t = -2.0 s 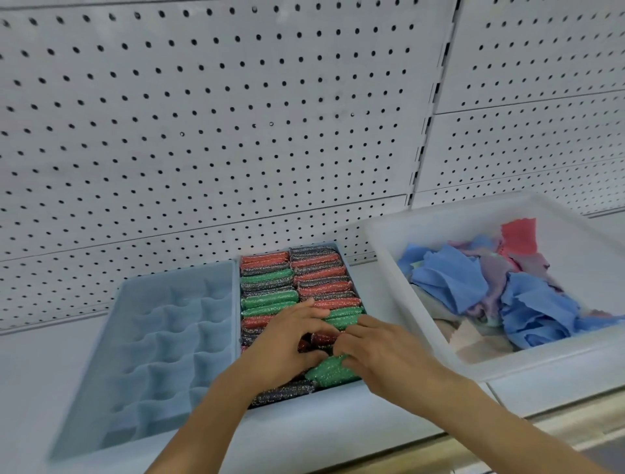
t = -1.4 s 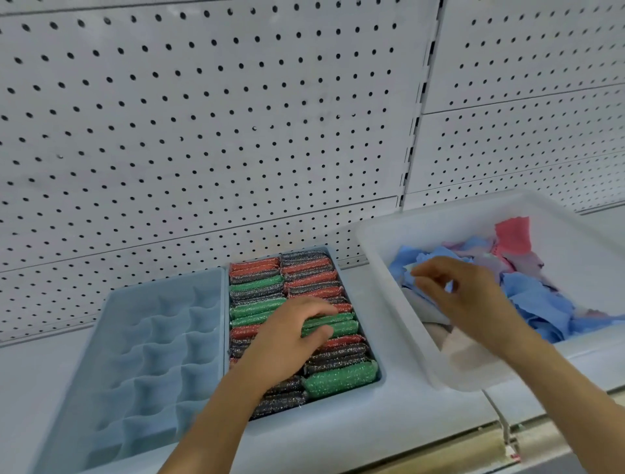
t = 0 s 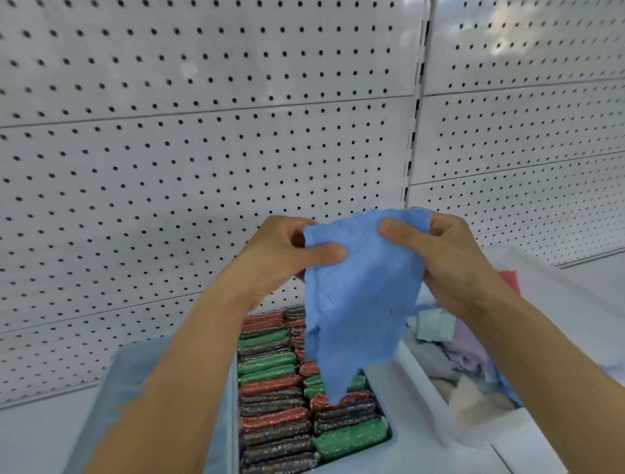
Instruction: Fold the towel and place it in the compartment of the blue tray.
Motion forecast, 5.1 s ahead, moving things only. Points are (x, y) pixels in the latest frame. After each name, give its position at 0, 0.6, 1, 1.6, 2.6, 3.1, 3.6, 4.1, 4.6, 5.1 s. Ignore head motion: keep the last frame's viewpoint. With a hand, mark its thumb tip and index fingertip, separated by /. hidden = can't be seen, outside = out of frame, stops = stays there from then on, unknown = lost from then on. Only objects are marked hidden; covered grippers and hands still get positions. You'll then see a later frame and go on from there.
blue cleaning cloth: (361, 291) (218, 379) (168, 357) (271, 350) (225, 371) (151, 389) (142, 369) (125, 383) (126, 405) (124, 359)
left hand: (341, 252)/(337, 251) (267, 262)/(262, 264) (228, 263)/(215, 231) (268, 305)/(295, 309) (231, 322)/(249, 323) (156, 356)/(163, 358) (153, 353)/(173, 343) (133, 380)/(150, 361) (119, 410)/(126, 381) (115, 404)/(86, 369)
right hand: (375, 227)/(388, 242) (273, 240)/(268, 255) (252, 231)/(245, 237) (283, 277)/(271, 270) (239, 301)/(231, 304) (202, 359)/(179, 363) (203, 317)/(172, 329) (169, 373)/(155, 359) (155, 402)/(154, 382) (138, 368)/(131, 360)

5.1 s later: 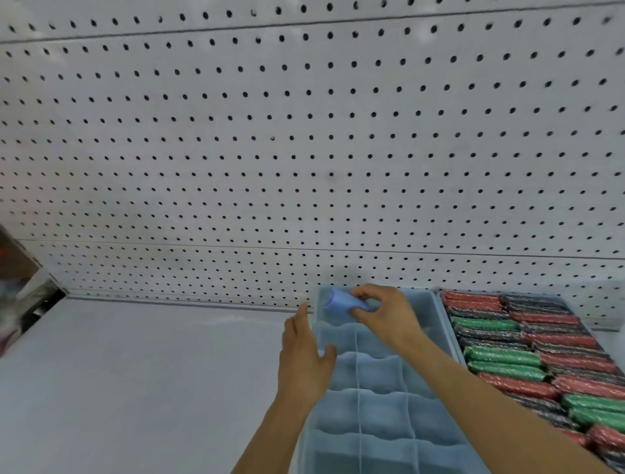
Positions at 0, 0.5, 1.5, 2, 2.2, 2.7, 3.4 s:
blue cleaning cloth: (344, 303) (334, 316) (336, 316) (329, 316) stops
left hand: (331, 342)/(304, 301) (316, 353)/(311, 311) (324, 350)/(315, 319) (614, 378)/(600, 336) outside outside outside
right hand: (351, 314)/(347, 305) (348, 311)/(339, 310) (361, 317)/(351, 312) outside outside outside outside

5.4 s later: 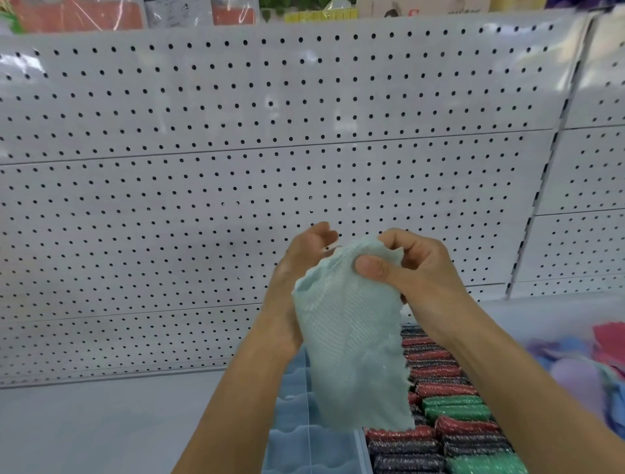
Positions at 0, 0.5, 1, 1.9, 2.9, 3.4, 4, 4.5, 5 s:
mint green cleaning cloth: (353, 332) (373, 318) (335, 320) (365, 266) (340, 308) (331, 324) (341, 305) (335, 314) (320, 334)
right hand: (357, 268)/(369, 265) (368, 254)/(382, 253) (378, 254)/(385, 266) (366, 195)/(370, 194) (411, 289)/(402, 275) (406, 294)/(412, 302) (328, 308)/(335, 293) (351, 281)/(343, 272) (349, 291)/(303, 328)

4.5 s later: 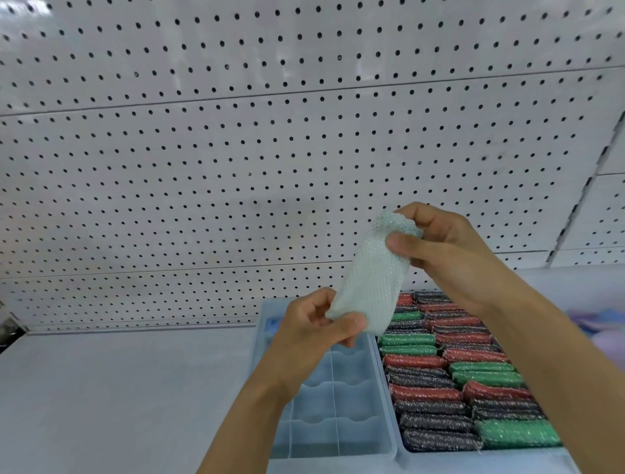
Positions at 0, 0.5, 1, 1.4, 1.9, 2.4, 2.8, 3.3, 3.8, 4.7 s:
mint green cleaning cloth: (375, 276) (356, 296) (349, 317) (347, 308) (321, 311) (277, 371) (275, 344) (270, 346) (283, 347) (283, 347)
lilac cleaning cloth: (611, 347) (611, 347) (611, 347) (611, 347) (611, 347) (611, 347) (611, 347) (611, 347) (611, 347) outside
left hand: (366, 319)/(356, 310) (360, 283)/(354, 277) (320, 281)/(339, 275) (336, 303)/(342, 291) (305, 299)/(316, 298) (278, 384)/(274, 356) (266, 379)/(254, 341) (257, 381)/(254, 341) (301, 355)/(290, 329) (581, 370)/(565, 332)
right hand: (391, 242)/(381, 232) (385, 253)/(332, 289) (368, 293)/(355, 300) (378, 270)/(358, 253) (336, 312)/(327, 311) (282, 392)/(278, 380) (279, 347)/(277, 338) (287, 338)/(271, 338) (376, 356)/(361, 350) outside

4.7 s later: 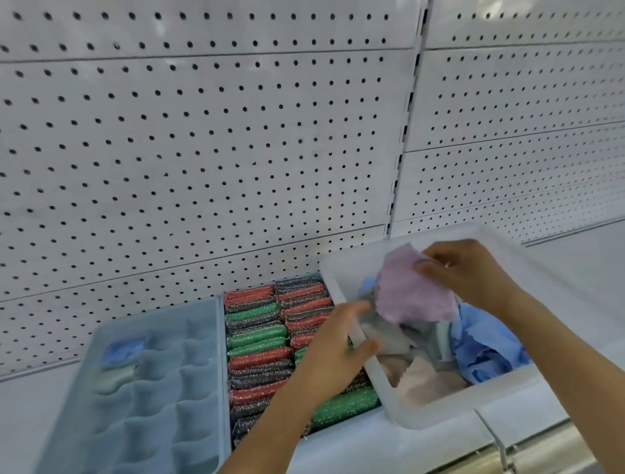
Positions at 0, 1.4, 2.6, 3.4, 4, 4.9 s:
lilac cleaning cloth: (410, 288) outside outside outside (35, 170) outside
left hand: (384, 335)/(376, 302) (64, 203)/(81, 246) (49, 181)/(52, 223) (163, 360)/(161, 326) (162, 321)/(117, 292) (120, 256)/(144, 283)
right hand: (420, 263)/(427, 274) (170, 225)/(166, 225) (70, 177)/(92, 213) (63, 49)/(59, 58) outside/(92, 1) (7, 55)/(22, 59)

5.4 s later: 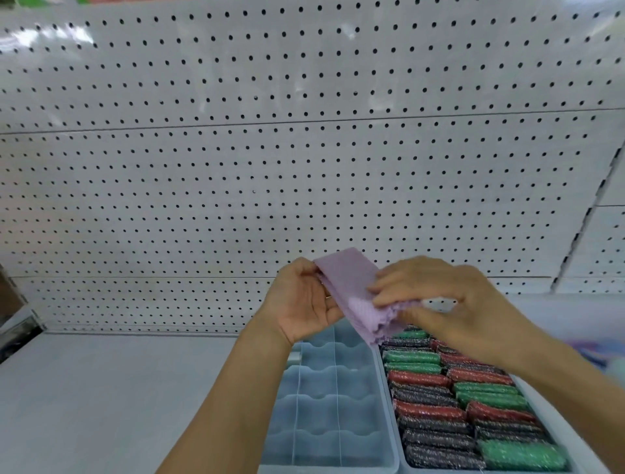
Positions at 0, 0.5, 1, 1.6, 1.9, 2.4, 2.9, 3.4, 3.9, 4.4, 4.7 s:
lilac cleaning cloth: (359, 293) (369, 306) (387, 320) (381, 322) (364, 311) (346, 322) (303, 350) (273, 380) (268, 383) (285, 383) (296, 383)
left hand: (325, 264)/(351, 270) (357, 281)/(366, 279) (383, 288)/(384, 296) (345, 286)/(370, 285) (353, 312)/(354, 302) (330, 317)/(339, 320) (293, 360)/(300, 333) (257, 359)/(258, 342) (254, 374)/(265, 354) (314, 365)/(315, 341) (485, 369)/(482, 345)
right hand: (392, 309)/(376, 299) (391, 309)/(372, 282) (381, 279)/(374, 287) (403, 304)/(382, 317) (398, 278)/(383, 262) (371, 319)/(359, 324) (309, 368)/(303, 348) (284, 382)/(282, 374) (284, 388)/(295, 384) (373, 369)/(361, 362) (529, 350)/(520, 344)

